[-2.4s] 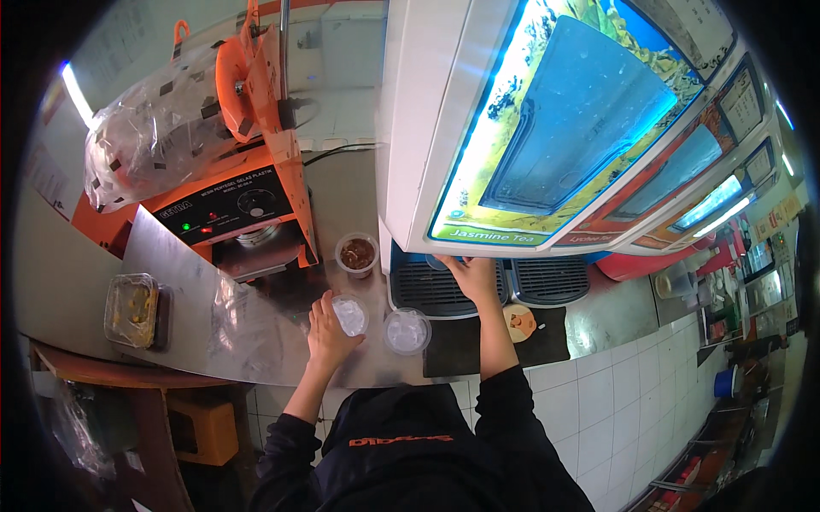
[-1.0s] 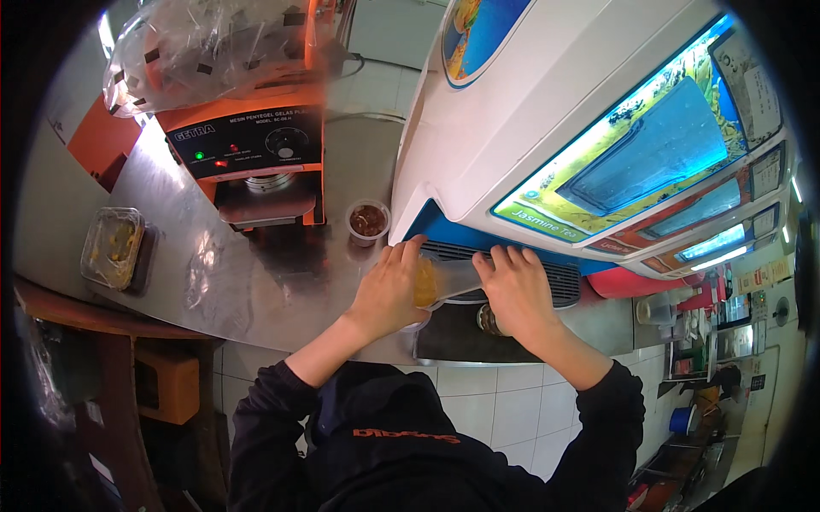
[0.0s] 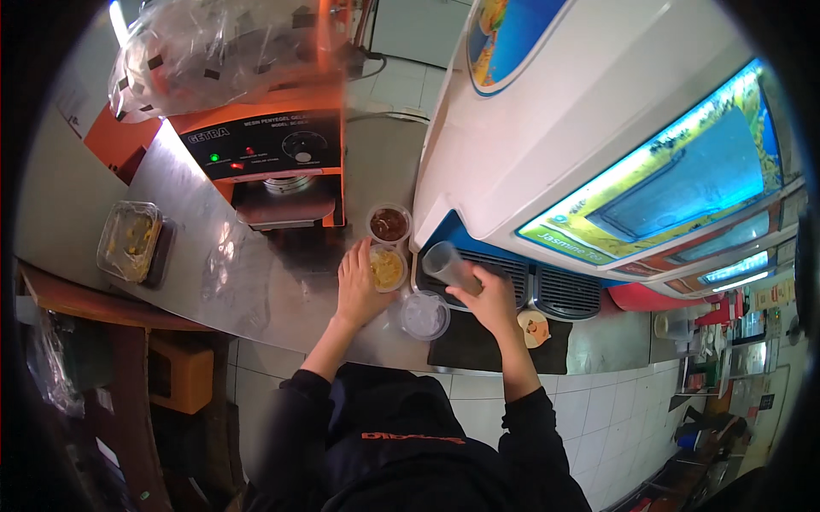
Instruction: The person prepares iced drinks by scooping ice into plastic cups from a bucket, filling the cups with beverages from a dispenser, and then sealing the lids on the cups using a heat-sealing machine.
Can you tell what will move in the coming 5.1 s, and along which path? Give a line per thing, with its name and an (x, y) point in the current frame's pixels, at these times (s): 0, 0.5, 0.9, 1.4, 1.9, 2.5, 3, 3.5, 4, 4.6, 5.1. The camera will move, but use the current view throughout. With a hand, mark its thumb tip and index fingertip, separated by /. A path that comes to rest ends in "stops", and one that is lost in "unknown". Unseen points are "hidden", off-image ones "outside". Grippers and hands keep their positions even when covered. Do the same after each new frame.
clear plastic cup with ice and yellow tea: (424, 315) (430, 315) (429, 307) (445, 287) (469, 308) (464, 291) (468, 289) (468, 288) (468, 288) (467, 282) (460, 288)
tall clear measuring cup: (451, 268) (414, 265) (477, 264) (477, 250) (477, 235) hidden hidden hidden hidden (498, 257) (487, 279)
left hand: (395, 290)/(372, 242) (442, 340)/(422, 289) (423, 336)/(404, 272) (407, 312)/(397, 244) (419, 307)/(426, 242) (435, 315)/(426, 242) (438, 313)/(428, 240) unknown
right hand: (451, 288)/(466, 262) (432, 283)/(439, 264) (472, 259)/(485, 256) (466, 242)/(477, 234) (465, 239)/(481, 232) (472, 245)/(486, 236) (479, 242)/(490, 231) (480, 241)/(490, 230) (475, 241)/(488, 233) (486, 268)/(501, 255) (501, 293)/(505, 265)

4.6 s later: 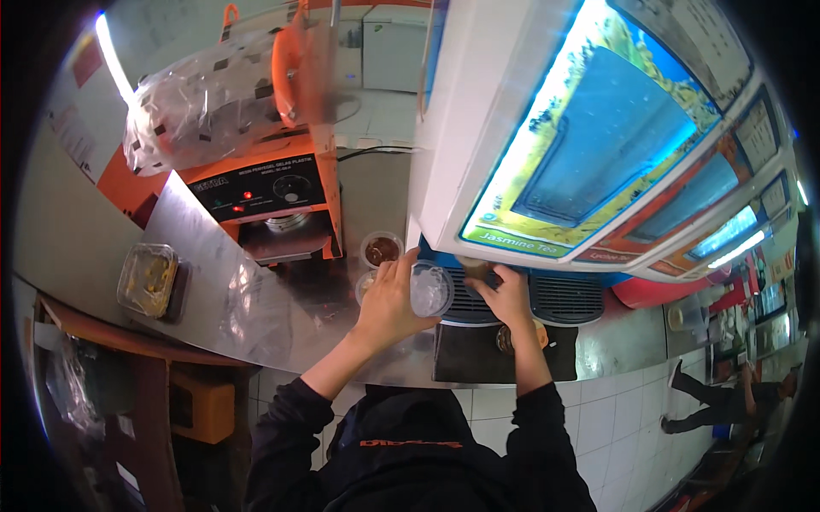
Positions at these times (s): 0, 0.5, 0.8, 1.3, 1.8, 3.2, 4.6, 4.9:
clear plastic cup with ice and yellow tea: (428, 289) (437, 298) (442, 304) (427, 302) (424, 312) (401, 334) (281, 316) (224, 267)
tall clear measuring cup: (478, 269) (470, 291) (471, 295) (454, 299) (470, 248) (442, 301) (475, 278) (475, 278)
left hand: (431, 317)/(414, 252) (441, 321)/(426, 259) (447, 320)/(428, 265) (438, 320)/(413, 264) (436, 334)/(412, 272) (414, 357)/(387, 297) (299, 343)/(262, 285) (237, 294)/(211, 233)
right hand: (468, 280)/(482, 266) (486, 303)/(486, 276) (494, 299)/(488, 271) (470, 305)/(469, 282) (466, 247)/(465, 248) (455, 319)/(458, 289) (395, 309)/(410, 297) (302, 279)/(304, 269)

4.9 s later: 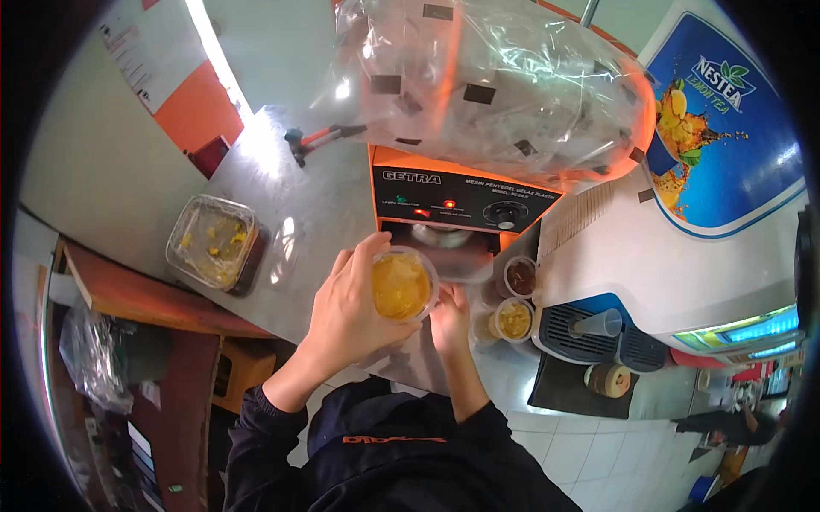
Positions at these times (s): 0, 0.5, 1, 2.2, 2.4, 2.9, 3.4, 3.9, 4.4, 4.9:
clear plastic cup with ice and yellow tea: (401, 285) (449, 265) (448, 275) hidden hidden hidden hidden hidden hidden hidden
sliding metal cup tray of the sealer: (443, 260) (440, 305) (438, 298) (435, 239) (435, 239) hidden hidden hidden hidden hidden
metal sealer lever with black grip: (589, 13) (589, 13) (589, 13) (589, 13) (589, 13) (589, 13) (589, 13) (589, 13) (589, 13) outside
left hand: (409, 320)/(389, 236) (451, 298)/(446, 222) (443, 304)/(445, 242) unknown
right hand: (442, 292)/(443, 279) (446, 362)/(438, 359) (437, 363)/(432, 360) (443, 248)/(434, 250) (445, 247)/(435, 249) outside outside outside (436, 7)/outside unknown

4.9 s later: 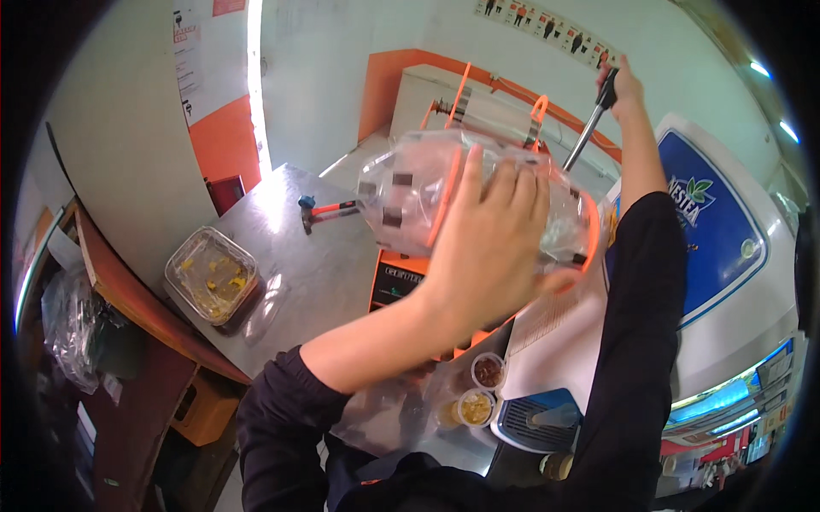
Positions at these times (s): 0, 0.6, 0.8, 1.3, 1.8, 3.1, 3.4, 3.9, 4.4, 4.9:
clear plastic cup with ice and yellow tea: hidden hidden hidden hidden hidden hidden hidden hidden (405, 357) (418, 368)
sliding metal cup tray of the sealer: hidden (425, 345) (425, 345) hidden hidden hidden hidden (412, 338) (391, 387) (396, 388)
metal sealer lever with black grip: (593, 119) (572, 360) (567, 356) (548, 377) (554, 377) (555, 357) (580, 267) (593, 133) stops
left hand: (563, 256)/(523, 206) (562, 233)/(512, 183) (539, 234)/(489, 184) (546, 257)/(508, 179) (552, 264)/(511, 190) (561, 260)/(528, 181) (546, 257)/(503, 186) (552, 245)/(508, 185) (398, 376)/(403, 336) (409, 395)/(415, 344)
right hand: (613, 53)/(600, 62) (619, 435)/(589, 436) (612, 430)/(583, 429) (582, 458)/(555, 456) (587, 466)/(562, 459) (617, 440)/(594, 424) (685, 170)/(670, 160) (412, 361)/(412, 355) (383, 413)/(387, 397) (405, 388)/(413, 369)

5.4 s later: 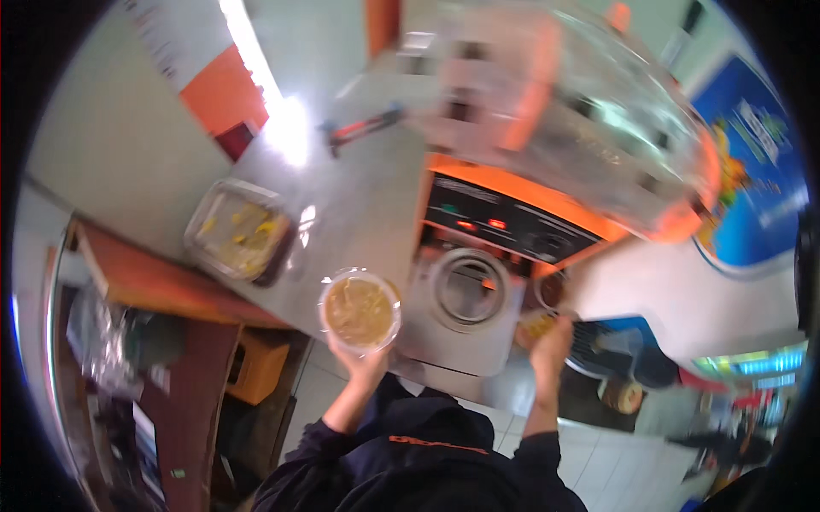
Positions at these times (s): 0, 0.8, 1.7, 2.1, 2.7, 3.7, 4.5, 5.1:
clear plastic cup with ice and yellow tea: (536, 330) (463, 291) hidden hidden hidden hidden hidden hidden
clear plastic cup with ice and yellow tea: (360, 311) (341, 285) stops
sliding metal cup tray of the sealer: (461, 307) (461, 307) (471, 256) (472, 256) hidden hidden (528, 287) (528, 287)
metal sealer lever with black grip: (680, 38) (680, 38) (680, 38) (680, 38) (680, 38) (680, 38) (689, 328) (650, 303)
roll of sealing film with orange end discs: (567, 10) (567, 10) (567, 10) (567, 10) (567, 10) (549, 11) hidden hidden
left hand: (393, 321)/(341, 294) (388, 330)/(368, 302) (460, 276)/(468, 260) (463, 273)/(469, 256) (551, 273)/(564, 248) (640, 198)/(641, 116) (676, 150)/(645, 103) (664, 154)/(628, 88)
right hand: (529, 332)/(557, 319) (468, 314)/(472, 272) (531, 365)/(547, 339) (567, 359)/(583, 332) outside (528, 30)/(549, 22) (736, 431)/(692, 423) (684, 408)/(669, 378)

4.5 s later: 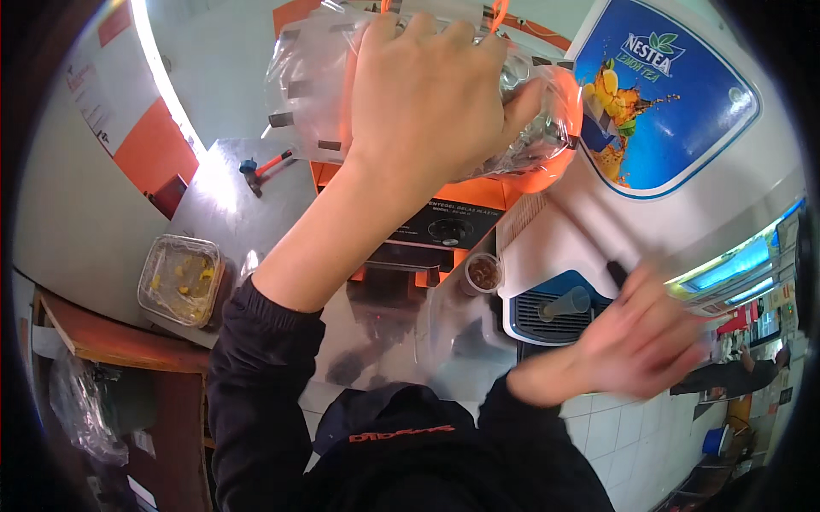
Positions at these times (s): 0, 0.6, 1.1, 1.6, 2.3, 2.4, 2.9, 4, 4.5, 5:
clear plastic cup with ice and yellow tea: hidden hidden hidden hidden hidden hidden hidden (348, 304) (234, 324) (233, 314)
clear plastic cup with brown iced tea: (482, 273) (482, 273) (482, 273) (482, 273) (482, 273) (482, 273) (482, 273) (474, 271) (486, 280) (376, 288)
sliding metal cup tray of the sealer: (410, 259) (410, 259) (410, 259) (410, 259) (410, 259) (410, 259) (402, 255) (395, 312) stops
metal sealer lever with black grip: (602, 253) (549, 257) (536, 255) (543, 252) (577, 29) (576, 12) (522, 6) stops
left hand: (525, 85)/(483, 55) (525, 98)/(474, 50) (518, 95)/(468, 47) (500, 82)/(447, 55) (496, 77)/(458, 43) (533, 74)/(493, 39) (514, 67)/(464, 19) (371, 357)/(321, 298) (256, 328)/(232, 324) (267, 340)/(246, 322)
right hand: (707, 342)/(645, 351) (630, 339)/(603, 313) (605, 335)/(594, 320) (595, 354)/(583, 334) (640, 23)/(616, 26) outside (411, 279)/(405, 273) (454, 302)/(466, 274) (490, 307)/(493, 258) (405, 310)/(374, 261)

